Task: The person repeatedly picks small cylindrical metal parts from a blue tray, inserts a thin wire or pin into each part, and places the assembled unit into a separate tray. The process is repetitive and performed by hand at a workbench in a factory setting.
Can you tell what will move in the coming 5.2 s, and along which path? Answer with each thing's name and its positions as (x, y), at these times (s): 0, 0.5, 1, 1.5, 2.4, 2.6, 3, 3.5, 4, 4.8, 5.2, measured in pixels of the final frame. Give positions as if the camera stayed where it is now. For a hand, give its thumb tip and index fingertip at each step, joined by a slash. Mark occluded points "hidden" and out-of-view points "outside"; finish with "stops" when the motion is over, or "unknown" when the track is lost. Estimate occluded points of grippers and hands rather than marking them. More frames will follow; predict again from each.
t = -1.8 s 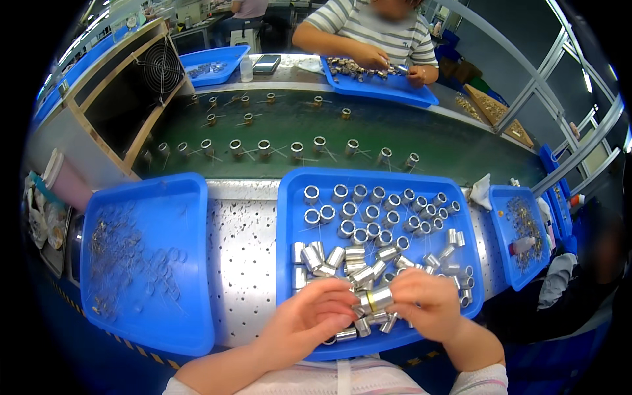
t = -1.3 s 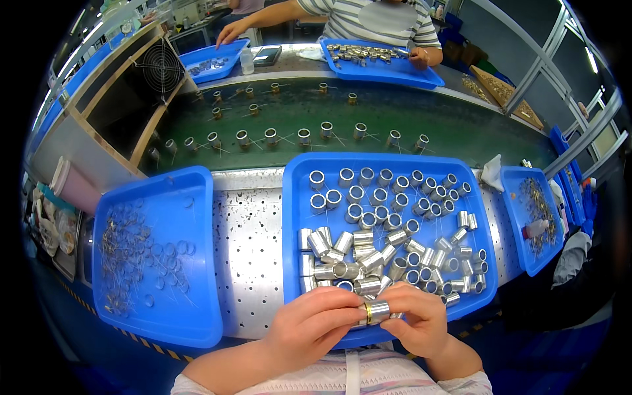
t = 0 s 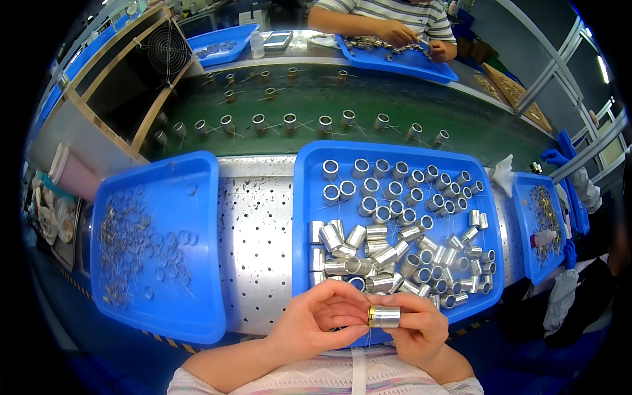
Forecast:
left hand: (363, 329)/(368, 301) (360, 328)/(363, 321) (361, 325)/(365, 316) (361, 324)/(365, 317) (363, 325)/(363, 318) (362, 325)/(366, 316) (361, 324)/(364, 319) (361, 323)/(365, 318) (356, 322)/(366, 313) stops

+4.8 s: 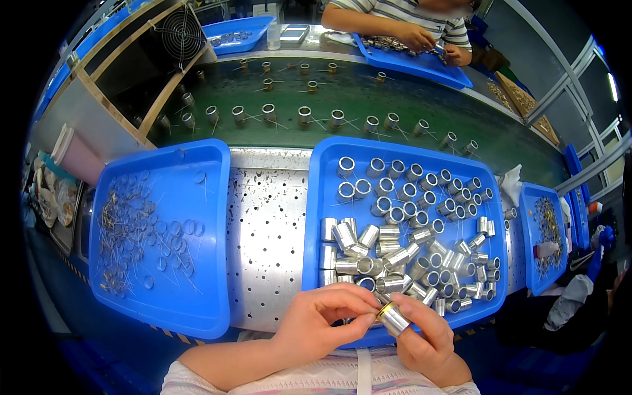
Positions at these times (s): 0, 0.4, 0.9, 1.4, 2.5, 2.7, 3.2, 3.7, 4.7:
metal cylinder with yellow ring: (393, 319) (394, 318) (400, 314) (391, 318) (298, 229) (298, 229) (281, 218) (252, 216) (252, 216)
metal cylinder sleeve: (470, 148) (470, 148) (470, 148) (470, 148) (470, 148) (470, 148) (511, 149) (527, 226) (353, 309)
left hand: (368, 323)/(376, 314) (369, 322)/(378, 312) (371, 322)/(379, 302) (370, 334)/(379, 302) (293, 317)/(303, 309) (259, 281)/(270, 257) (269, 228)/(279, 214) (293, 279)/(309, 249) (356, 325)/(363, 298)
right hand: (391, 322)/(397, 329) (390, 321)/(398, 327) (389, 322)/(404, 316) (381, 329)/(394, 322) (425, 176)/(423, 168) (487, 154)/(485, 149) (479, 155)/(481, 151) (480, 234)/(478, 230) (514, 191)/(513, 181)

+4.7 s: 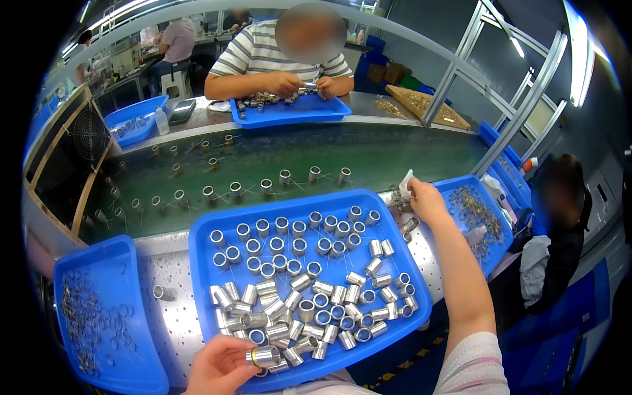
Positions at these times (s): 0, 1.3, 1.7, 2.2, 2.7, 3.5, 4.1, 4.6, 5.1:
metal cylinder sleeve: (266, 356) (261, 365) (260, 361) (258, 361) (260, 361) (257, 359) (257, 362) (253, 364) (241, 364)
white cloth: (406, 185) (424, 237) stops
left hand: (256, 370)/(252, 346) (253, 377)/(248, 352) (251, 374)/(245, 349) (250, 372)/(246, 347) (251, 374)/(247, 349) (248, 372)/(244, 347) (249, 374)/(244, 349) (244, 376)/(240, 351) (234, 378)/(228, 352)
right hand: (416, 197)/(412, 188) (405, 185)/(404, 180) (403, 189)/(401, 185) (407, 186)/(405, 182) (417, 207)/(415, 204) (399, 185)/(401, 185) (407, 197)/(405, 190) (373, 175)/(372, 161) (350, 178)/(345, 164)

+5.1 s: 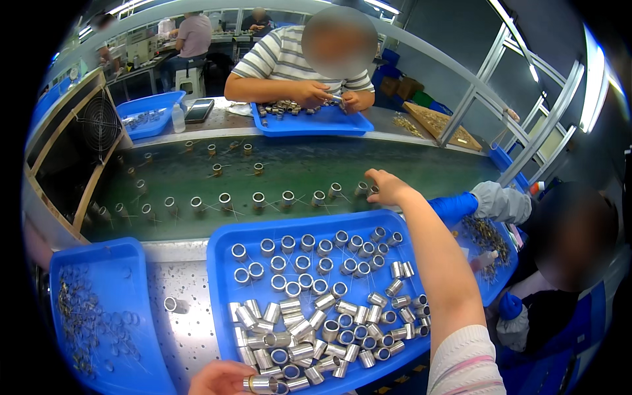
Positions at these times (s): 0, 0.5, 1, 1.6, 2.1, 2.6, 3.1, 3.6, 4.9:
metal cylinder sleeve: (263, 384) (256, 386) (269, 392) (267, 391) (250, 388) (251, 387) (245, 390) (252, 391) (244, 394)
metal cylinder sleeve: (360, 190) (377, 185) (378, 278) hidden hidden hidden hidden hidden hidden
metal cylinder sleeve: (335, 191) (335, 191) (335, 191) (335, 191) (332, 196) (358, 192) hidden hidden hidden
metal cylinder sleeve: (318, 198) (318, 198) (318, 198) (318, 198) (318, 198) (318, 198) (336, 192) (405, 240) hidden
metal cylinder sleeve: (288, 198) (288, 198) (288, 198) (288, 198) (288, 198) (288, 198) (288, 198) (288, 198) (348, 204)
left hand: outside/(249, 371) outside/(242, 372) outside/(254, 379) outside/(251, 378) outside/(234, 374) outside/(239, 374) outside/(231, 377) outside/(238, 377) outside/(229, 382)
right hand: (372, 197)/(368, 181) (384, 195)/(377, 179) (391, 281)/(378, 271) (377, 238)/(372, 228) (346, 198)/(332, 189) (365, 194)/(357, 181) (344, 195)/(337, 182) (412, 243)/(403, 228) (356, 208)/(350, 194)

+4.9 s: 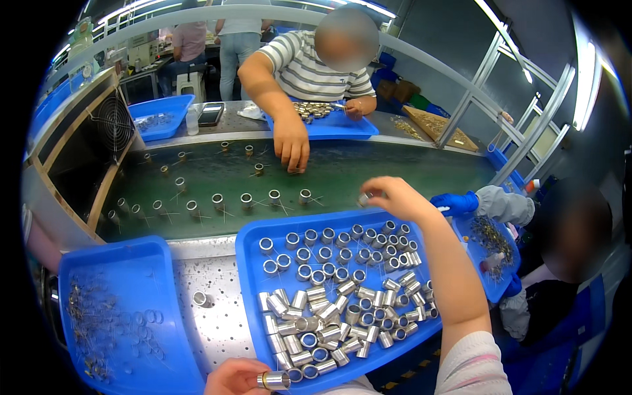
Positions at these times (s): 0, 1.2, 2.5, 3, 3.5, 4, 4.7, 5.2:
metal cylinder sleeve: (276, 380) (338, 354) (328, 369) (324, 369) (325, 371) (325, 378) (332, 366) hidden
small metal insert with yellow ring: hidden (323, 356) (315, 372) (311, 368) (311, 371) (312, 380) (297, 376) hidden
left hand: (268, 393)/(261, 369) (321, 368)/(316, 342) (316, 382)/(314, 360) (313, 381)/(308, 355) (314, 384)/(312, 359) (312, 391)/(312, 368) (298, 388)/(293, 366) (138, 354)/(130, 336)
right hand: (368, 204)/(362, 192) (337, 366)/(337, 343) (328, 375)/(325, 353) (328, 376)/(324, 352) (325, 381)/(325, 359) (322, 385)/(323, 369) (335, 374)/(332, 353) (345, 225)/(345, 220)

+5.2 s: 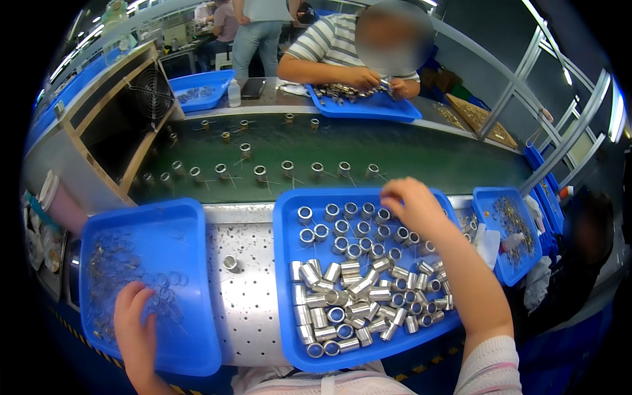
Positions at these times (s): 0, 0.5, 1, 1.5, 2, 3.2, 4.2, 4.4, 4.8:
metal cylinder sleeve: (372, 172) (358, 207) (354, 337) (351, 340) (350, 346) (383, 313) hidden hidden hidden
metal cylinder with yellow ring: hidden hidden hidden hidden hidden hidden (382, 331) (372, 334) (370, 336)
small metal insert with yellow ring: hidden (353, 212) (342, 337) (339, 342) (340, 348) (313, 348) hidden hidden hidden
left hand: (157, 315)/(152, 296) (294, 344)/(298, 319) (340, 350)/(338, 323) (340, 357)/(342, 328) (339, 361)/(342, 334) (308, 363)/(306, 338) (361, 343)/(363, 318) (360, 347)/(360, 327) (358, 348)/(357, 324)
right hand: (387, 204)/(387, 199) (373, 216)/(371, 210) (359, 347)/(360, 333) (351, 351)/(357, 342) (351, 350)/(358, 345) (380, 327)/(389, 313) (383, 341)/(391, 329) (375, 347)/(382, 333) (370, 345)/(378, 336)

